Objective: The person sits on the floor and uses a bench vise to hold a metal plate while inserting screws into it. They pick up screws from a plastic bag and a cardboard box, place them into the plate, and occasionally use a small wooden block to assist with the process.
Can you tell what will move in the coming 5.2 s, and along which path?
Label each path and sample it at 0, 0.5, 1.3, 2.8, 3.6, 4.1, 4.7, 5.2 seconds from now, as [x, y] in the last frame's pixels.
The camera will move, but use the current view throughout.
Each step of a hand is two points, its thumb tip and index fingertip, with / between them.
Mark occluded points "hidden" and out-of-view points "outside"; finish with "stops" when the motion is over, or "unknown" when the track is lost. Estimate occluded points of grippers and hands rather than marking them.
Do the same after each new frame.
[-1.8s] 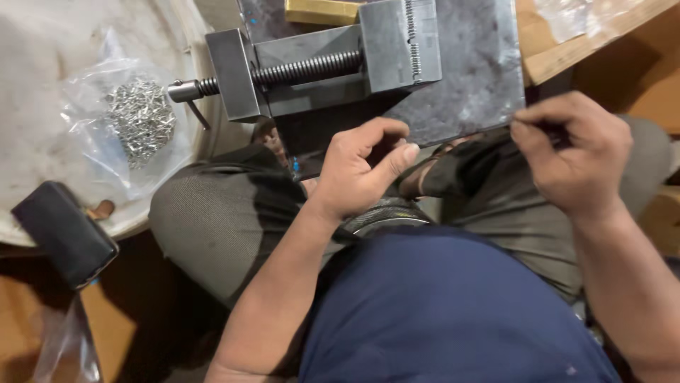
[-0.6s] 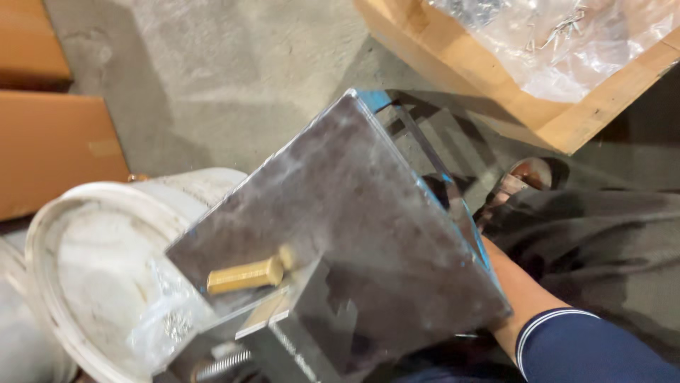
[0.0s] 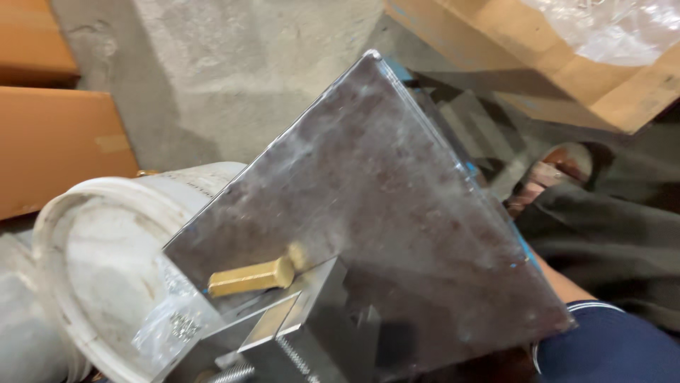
pinch of a few metal pins: hidden hidden hidden hidden hidden hidden [492, 268] [438, 274]
single metal pin: hidden hidden [456, 353] [373, 355] hidden hidden hidden hidden
left hand: [342, 328]/[318, 315] outside outside outside/[408, 318] [413, 359]/[406, 337] [406, 360]/[400, 344] outside/[403, 364] outside/[408, 360]
right hand: [419, 176]/[413, 162] [415, 190]/[405, 174] [462, 346]/[454, 336] [387, 365]/[386, 356] outside outside [511, 236]/[509, 221] [475, 252]/[478, 236]

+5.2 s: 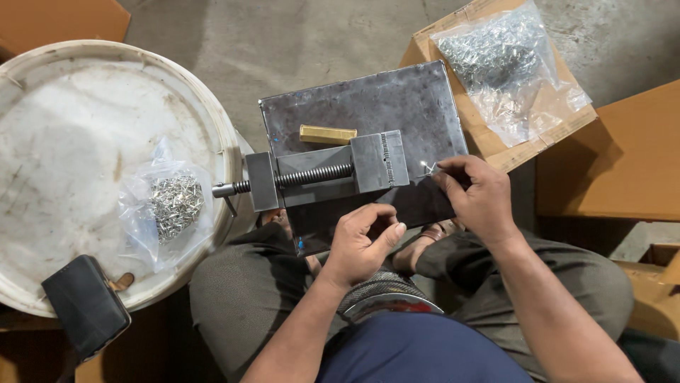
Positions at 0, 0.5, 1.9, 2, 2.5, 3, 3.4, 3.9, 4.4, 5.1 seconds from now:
single metal pin: hidden [414, 214] [404, 218] [406, 212] [394, 179] [391, 183] hidden hidden hidden hidden
left hand: [401, 228]/[395, 218] [408, 229]/[403, 212] [401, 224]/[402, 225] [401, 221]/[405, 214] [403, 228]/[402, 192] [405, 230]/[401, 191] [406, 233]/[402, 193] [402, 234]/[395, 187] [185, 196]/[204, 187] [228, 213]/[219, 200]
right hand: [440, 176]/[445, 166] [427, 209]/[428, 196] [415, 221]/[413, 213] [415, 212]/[416, 204] [406, 181]/[404, 174] [402, 187]/[397, 179] [420, 192]/[419, 182] [427, 204]/[428, 194] [422, 204]/[422, 195] [421, 208]/[422, 198]

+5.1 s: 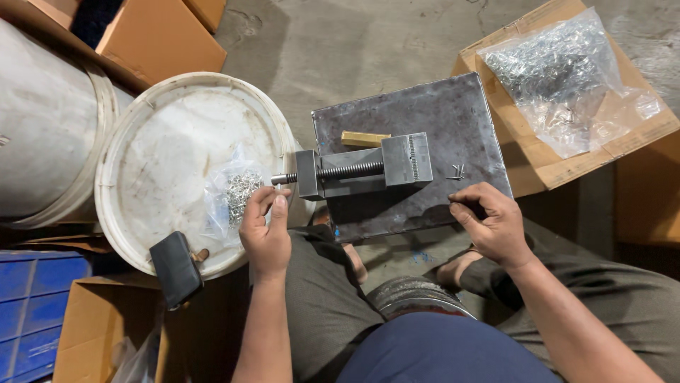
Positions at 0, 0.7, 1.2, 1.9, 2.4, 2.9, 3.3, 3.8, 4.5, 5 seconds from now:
brass hexagonal bar: [364, 138] [364, 138] [364, 138] [364, 138] [364, 138] [364, 138] [364, 138] [364, 138] [404, 63] [452, 97]
steel vise with screw handle: [362, 168] [363, 168] [366, 169] [367, 164] [353, 169] [358, 178] [357, 159] [369, 155] [367, 158] [366, 161]
left hand: [281, 198]/[276, 188] [295, 148]/[298, 167] [299, 154]/[297, 177] [299, 154]/[296, 155] [282, 146]/[277, 160] [284, 152]/[283, 171] [294, 123]/[289, 146] [301, 126]/[297, 146] [300, 126]/[293, 143] [301, 131]/[296, 148]
right hand: [455, 208]/[456, 199] [367, 198]/[378, 117] [378, 192]/[394, 132] [374, 182]/[385, 126] [375, 184]/[378, 131] [376, 191]/[376, 140] [371, 184]/[370, 126] [358, 121]/[361, 102] [393, 52]/[388, 44] [459, 95]/[465, 75]

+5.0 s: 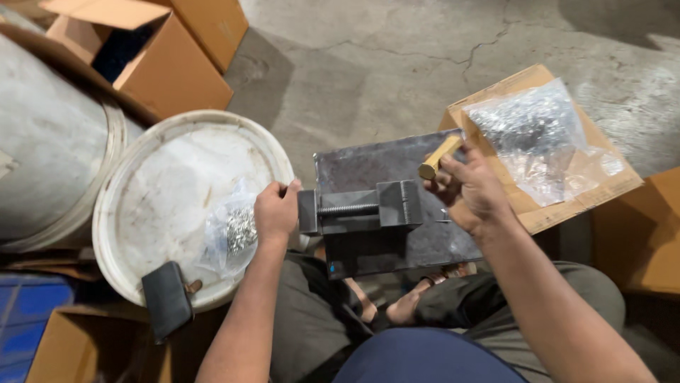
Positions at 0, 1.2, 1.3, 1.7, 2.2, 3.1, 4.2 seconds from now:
brass hexagonal bar: [440, 156] [417, 171] [416, 172] [422, 188] [416, 205] [413, 184] [462, 206]
left hand: [298, 179]/[292, 193] [392, 227]/[394, 192] [393, 230]/[394, 192] [394, 234]/[395, 191] [394, 236]/[394, 188] [395, 230]/[395, 189] [368, 178]/[381, 145]
right hand: [446, 156]/[452, 137] [416, 183]/[421, 148] [416, 185]/[417, 152] [420, 199]/[427, 169] [418, 219]/[414, 188] [412, 197]/[408, 168] [461, 213]/[475, 186]

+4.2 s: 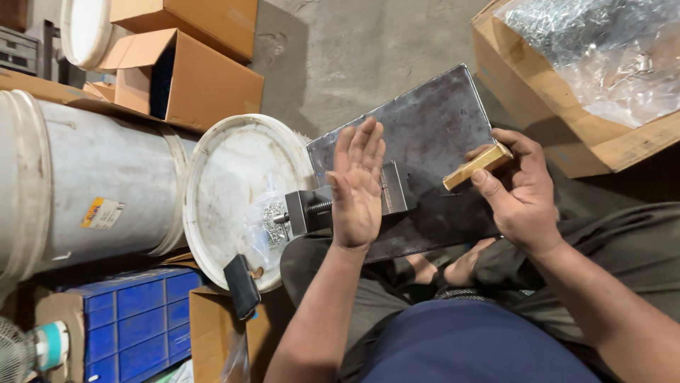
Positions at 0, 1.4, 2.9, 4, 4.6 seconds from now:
brass hexagonal bar: [477, 166] [378, 113] [364, 156] stops
steel vise with screw handle: [342, 202] [342, 202] [353, 193] [356, 194] [370, 187]
left hand: [328, 176]/[352, 124] [310, 244]/[288, 228] [311, 157]/[315, 159] [300, 204]/[302, 191] [294, 210]/[298, 202]
right hand: [477, 174]/[494, 135] [390, 124]/[373, 105] [356, 185]/[360, 148] [406, 207]/[415, 124] [407, 216]/[403, 135]

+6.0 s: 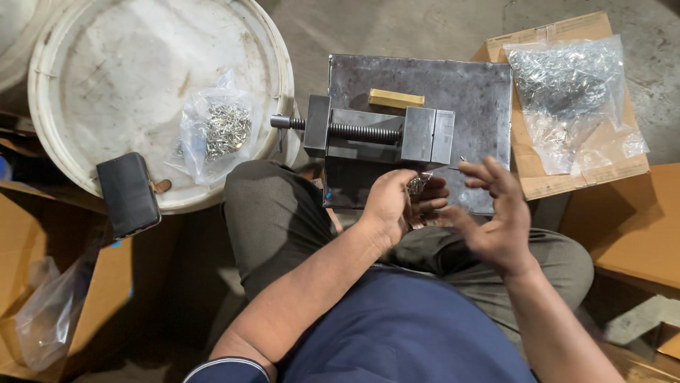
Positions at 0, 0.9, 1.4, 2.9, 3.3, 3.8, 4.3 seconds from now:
single metal pin: hidden hidden hidden hidden [466, 174] [417, 207] [444, 131]
left hand: [411, 171]/[436, 180] [395, 182]/[402, 192] [220, 111]/[231, 116] [292, 183]/[292, 182] [388, 207]/[386, 193] [412, 202]/[409, 218] [261, 130]/[275, 128]
right hand: [448, 211]/[488, 159] [459, 196]/[465, 177] [458, 189]/[465, 175] [467, 169]/[469, 160] [464, 179]/[461, 181] [424, 212]/[424, 209] [452, 135]/[456, 129]

